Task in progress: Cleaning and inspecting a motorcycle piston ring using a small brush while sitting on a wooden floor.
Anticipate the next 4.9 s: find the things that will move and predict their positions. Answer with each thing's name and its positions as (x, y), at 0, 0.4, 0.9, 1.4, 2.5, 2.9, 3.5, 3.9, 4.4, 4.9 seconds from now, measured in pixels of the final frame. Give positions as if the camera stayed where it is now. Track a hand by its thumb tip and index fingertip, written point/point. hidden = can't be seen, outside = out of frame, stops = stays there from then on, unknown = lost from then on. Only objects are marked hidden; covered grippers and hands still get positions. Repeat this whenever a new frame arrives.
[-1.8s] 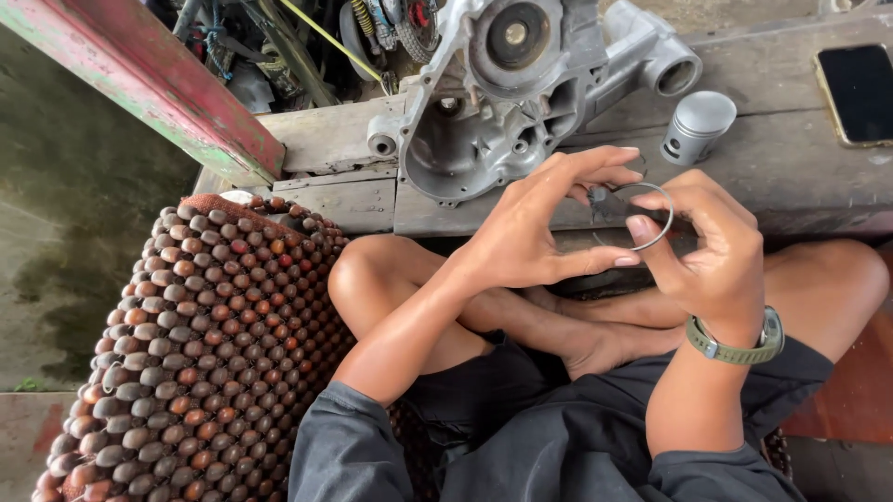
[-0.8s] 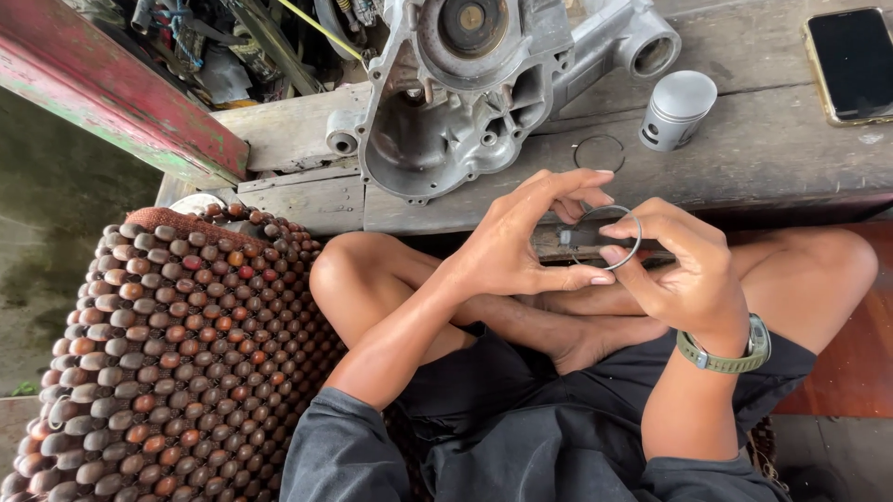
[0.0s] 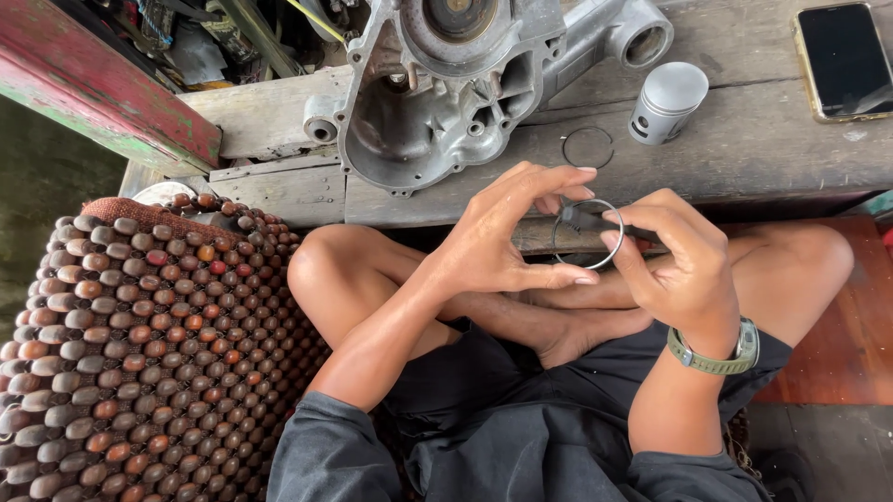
silver piston ring: (587, 234) (587, 235) (586, 238) (575, 237) (571, 238) (572, 239) (569, 237) (567, 236) (565, 232) (564, 228)
small dark brush: (611, 226) (608, 232) (608, 229) (598, 239) (593, 240) (593, 234) (592, 233) (592, 233) (591, 228) (592, 224)
left hand: (586, 280)/(585, 172) (584, 282)/(584, 170) (584, 284)/(589, 182) (592, 273)/(595, 189) (584, 272)/(581, 201) (586, 271)/(583, 206) (586, 270)/(577, 207) (585, 268)/(573, 203) (583, 264)/(571, 199) (585, 258)/(569, 191)
right hand: (609, 236)/(613, 221) (603, 250)/(602, 230) (605, 239)/(608, 221) (595, 247)/(597, 225) (598, 244)/(594, 222) (601, 241)/(602, 221) (602, 237)/(601, 219) (601, 235)/(599, 214) stops

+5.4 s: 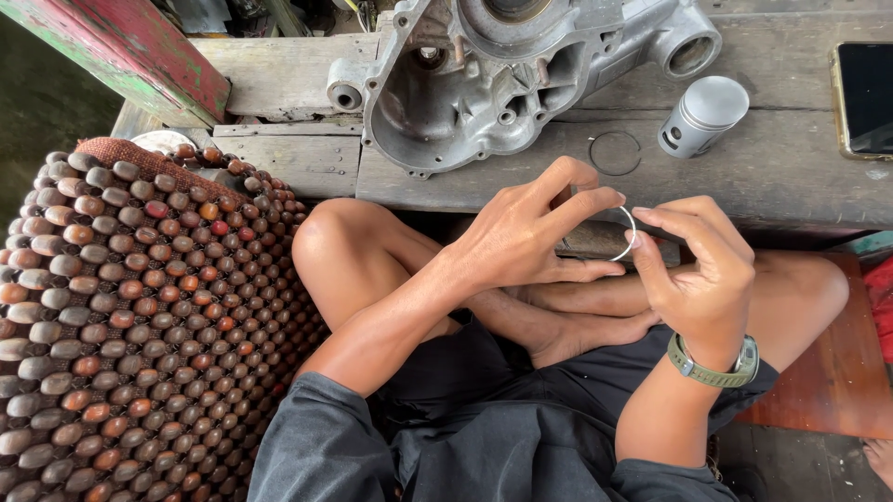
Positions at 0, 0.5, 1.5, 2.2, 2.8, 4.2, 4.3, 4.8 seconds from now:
silver piston ring: (599, 231) (595, 230) (593, 223) (594, 214) (592, 209) stops
small dark brush: (631, 227) (634, 224) (635, 222) (644, 218) (634, 214) (645, 208) stops
left hand: (615, 266)/(617, 200) (620, 264)/(606, 195) (621, 254)/(613, 166) (621, 250)/(608, 162) (621, 244)/(598, 163) (603, 240)/(605, 162) (600, 237)/(605, 160) (611, 236)/(598, 160)
right hand: (636, 239)/(639, 213) (637, 237)/(643, 213) (633, 233)/(638, 210) (645, 227)/(653, 205) (618, 223)/(634, 204) (635, 216)/(650, 201) stops

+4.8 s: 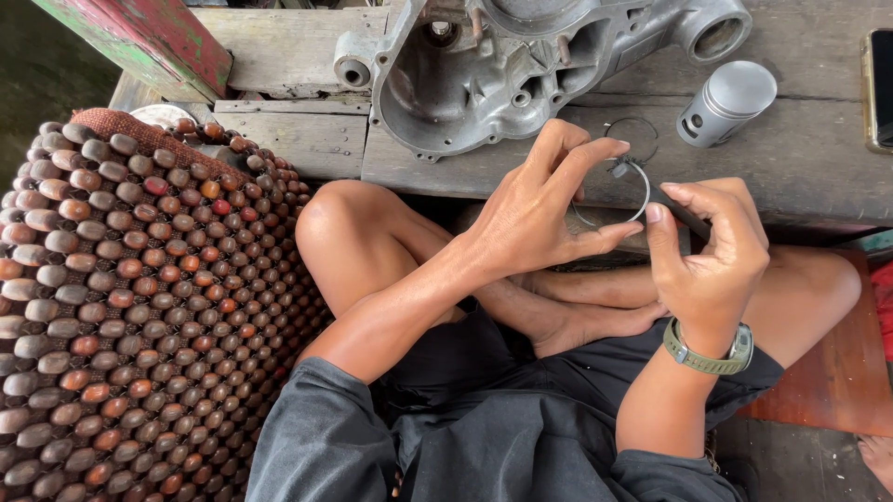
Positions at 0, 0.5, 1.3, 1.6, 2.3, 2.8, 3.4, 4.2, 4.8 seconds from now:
small dark brush: (663, 199) (661, 201) (657, 200) (657, 201) (649, 202) (644, 201) (647, 204) (646, 204) (657, 202)
left hand: (628, 227)/(621, 146) (636, 235)/(606, 150) (641, 229)/(614, 148) (641, 228)/(617, 149) (639, 232)/(613, 142) (640, 229)/(613, 143) (642, 233)/(615, 148) (641, 236)/(616, 148) (631, 239)/(637, 168)
right hand: (654, 207)/(671, 192) (652, 206)/(670, 194) (645, 208)/(667, 195) (647, 209)/(665, 194) (638, 210)/(659, 195) (633, 214)/(652, 195) (637, 213)/(657, 196) (636, 214)/(654, 196) (649, 211)/(663, 188)

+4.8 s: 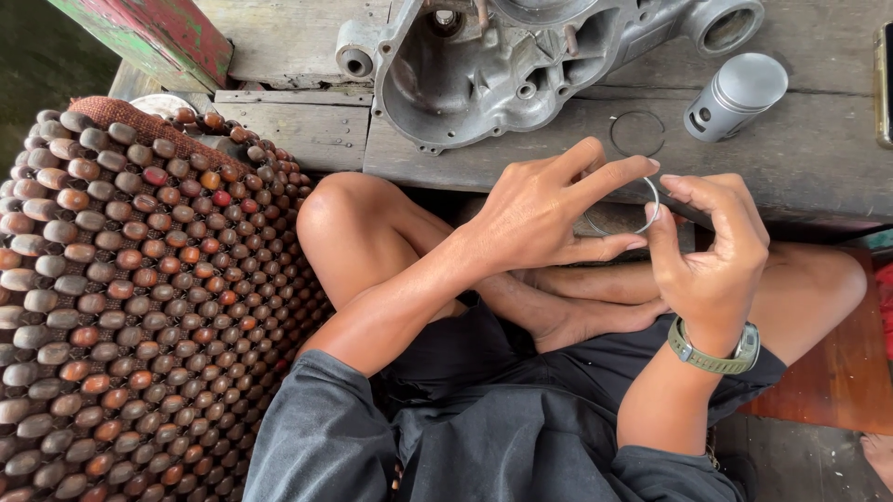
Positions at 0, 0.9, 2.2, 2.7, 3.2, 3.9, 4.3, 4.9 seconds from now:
left hand: (637, 237)/(645, 164) (635, 240)/(642, 164) (635, 251)/(637, 149) (634, 254)/(638, 147) (634, 252)/(643, 149) (630, 253)/(641, 155) stops

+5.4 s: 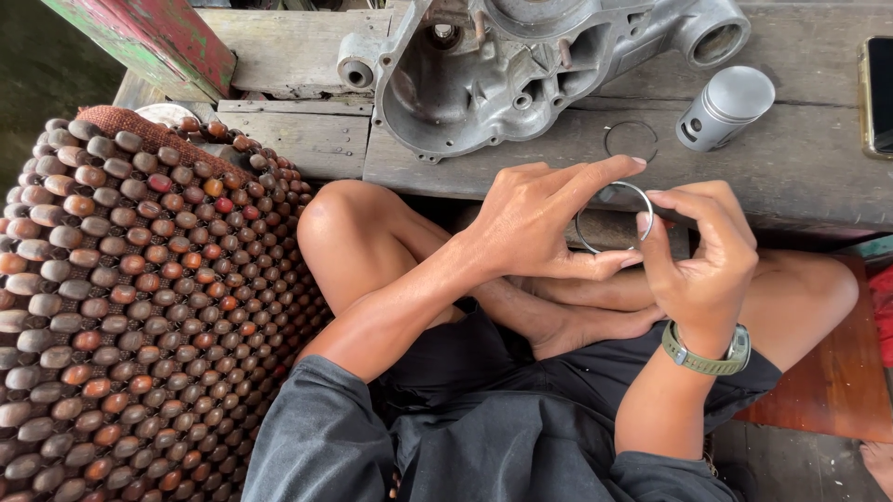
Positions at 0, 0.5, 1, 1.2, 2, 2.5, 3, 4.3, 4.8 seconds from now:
right hand: (646, 220)/(655, 200) (642, 221)/(652, 201) (644, 223)/(653, 202) (655, 222)/(668, 200) (655, 225)/(666, 202) (656, 226)/(666, 201) (644, 225)/(654, 202) (649, 224)/(659, 202) (654, 225)/(675, 204)

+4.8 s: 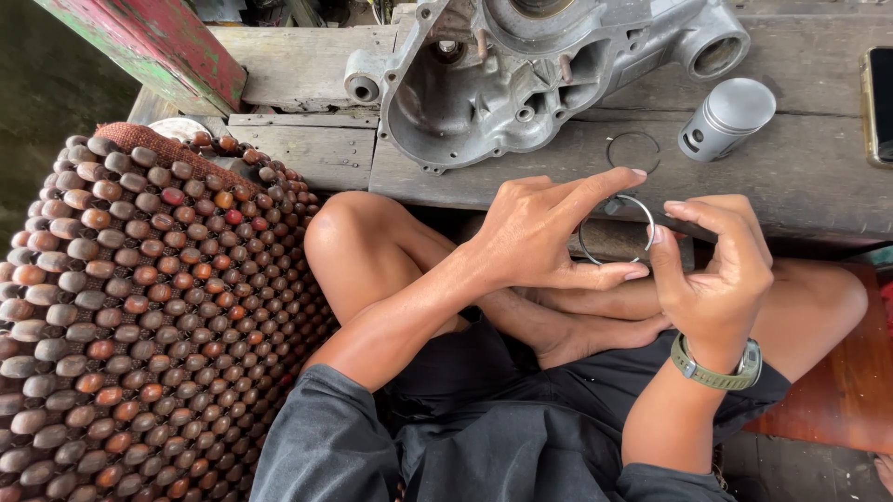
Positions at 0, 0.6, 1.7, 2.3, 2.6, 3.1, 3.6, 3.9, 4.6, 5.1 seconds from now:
right hand: (657, 231)/(677, 210) (648, 230)/(663, 214) (659, 232)/(672, 211) (656, 227)/(670, 210) (662, 227)/(676, 209) (660, 227)/(677, 209) (655, 229)/(670, 209) (658, 228)/(672, 210) (648, 228)/(662, 210) (645, 227)/(656, 211)

